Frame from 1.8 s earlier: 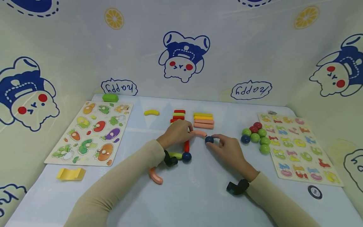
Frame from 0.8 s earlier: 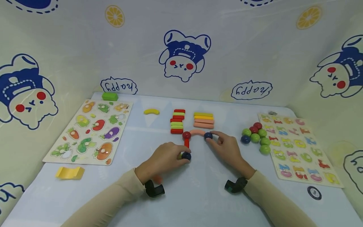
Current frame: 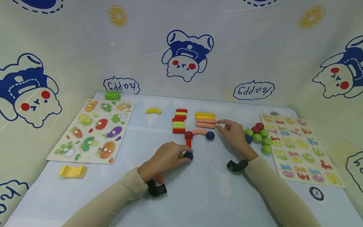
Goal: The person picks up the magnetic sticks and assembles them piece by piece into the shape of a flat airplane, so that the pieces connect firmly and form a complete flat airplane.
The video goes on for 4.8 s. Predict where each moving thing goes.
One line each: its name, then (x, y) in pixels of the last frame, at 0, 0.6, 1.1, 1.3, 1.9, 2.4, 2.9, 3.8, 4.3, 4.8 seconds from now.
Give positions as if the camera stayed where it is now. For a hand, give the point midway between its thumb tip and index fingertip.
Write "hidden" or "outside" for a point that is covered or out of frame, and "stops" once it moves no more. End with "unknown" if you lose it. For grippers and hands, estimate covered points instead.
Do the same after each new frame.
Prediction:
long straight pink magnetic stick: (205, 125) (209, 127) (225, 141) (221, 150) (212, 149) stops
left hand: (190, 158) (190, 158) (190, 159) (190, 159) (190, 158) (190, 159) (190, 158) (188, 155) (173, 131) (201, 131)
right hand: (215, 125) (216, 129) (229, 149) (227, 156) (213, 160) (217, 146) (209, 134) (209, 133) (212, 133) (251, 146)

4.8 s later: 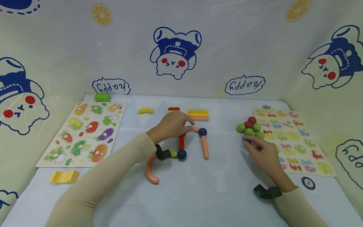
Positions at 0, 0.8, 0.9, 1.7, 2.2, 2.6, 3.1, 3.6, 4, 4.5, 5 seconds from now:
green magnetic ball: (258, 144) (259, 144) (252, 144) (205, 163) (206, 162) stops
left hand: (193, 129) (205, 132) (205, 132) (205, 132) (193, 141) (185, 156) (183, 157) (169, 136) (166, 131) (168, 133) (161, 129)
right hand: (243, 141) (258, 145) (251, 145) (205, 165) (206, 163) (207, 160) (205, 149) (200, 128) stops

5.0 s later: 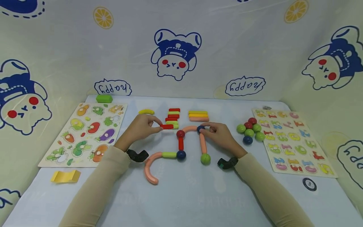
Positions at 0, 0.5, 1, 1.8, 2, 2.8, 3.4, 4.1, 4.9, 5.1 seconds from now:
short red magnetic stick: (167, 127) (193, 154) stops
left hand: (162, 129) (186, 155) (188, 158) (185, 158) (184, 159) (152, 176) (155, 185) stops
right hand: (200, 129) (200, 129) (200, 129) (205, 161) (201, 160) (202, 159) (204, 156) (246, 138) (218, 130) (190, 127)

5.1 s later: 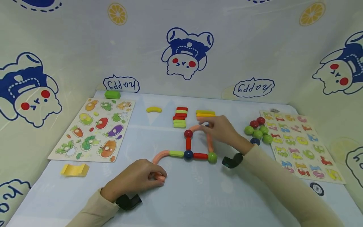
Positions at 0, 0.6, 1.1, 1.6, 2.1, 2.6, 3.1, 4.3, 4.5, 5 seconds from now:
short lime green magnetic stick: (179, 125) (179, 125) (180, 125) (188, 144) (179, 178) (175, 182) stops
right hand: (199, 127) (183, 127) (183, 126) (192, 147) (182, 181) (178, 185) (176, 178) (176, 181) (176, 181) (198, 163)

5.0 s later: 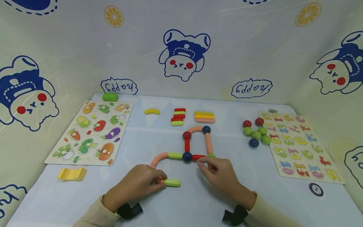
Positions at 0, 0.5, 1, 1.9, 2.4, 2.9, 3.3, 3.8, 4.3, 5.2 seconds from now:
dark blue magnetic ball: (254, 143) (253, 143) (254, 143) (211, 163) (187, 183) stops
left hand: (165, 185) (167, 185) (167, 185) (168, 186) (168, 185) (169, 186) (176, 186) (184, 186) stops
right hand: (197, 165) (254, 142) (254, 144) (210, 165) (186, 186) (184, 187) (186, 185) (204, 146) (181, 123) (182, 126)

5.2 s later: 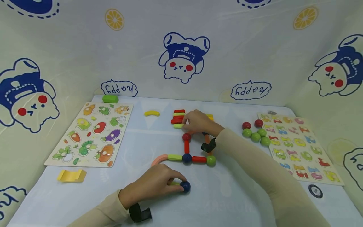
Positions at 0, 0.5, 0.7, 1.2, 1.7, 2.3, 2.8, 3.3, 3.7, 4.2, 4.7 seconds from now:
short lime green magnetic stick: (179, 126) (192, 135) (200, 151) (201, 189) (195, 200) (189, 202) (187, 202) stops
right hand: (182, 127) (195, 139) (203, 156) (204, 193) (198, 203) (191, 208) (188, 207) (187, 207) (186, 207) (193, 193) (248, 134)

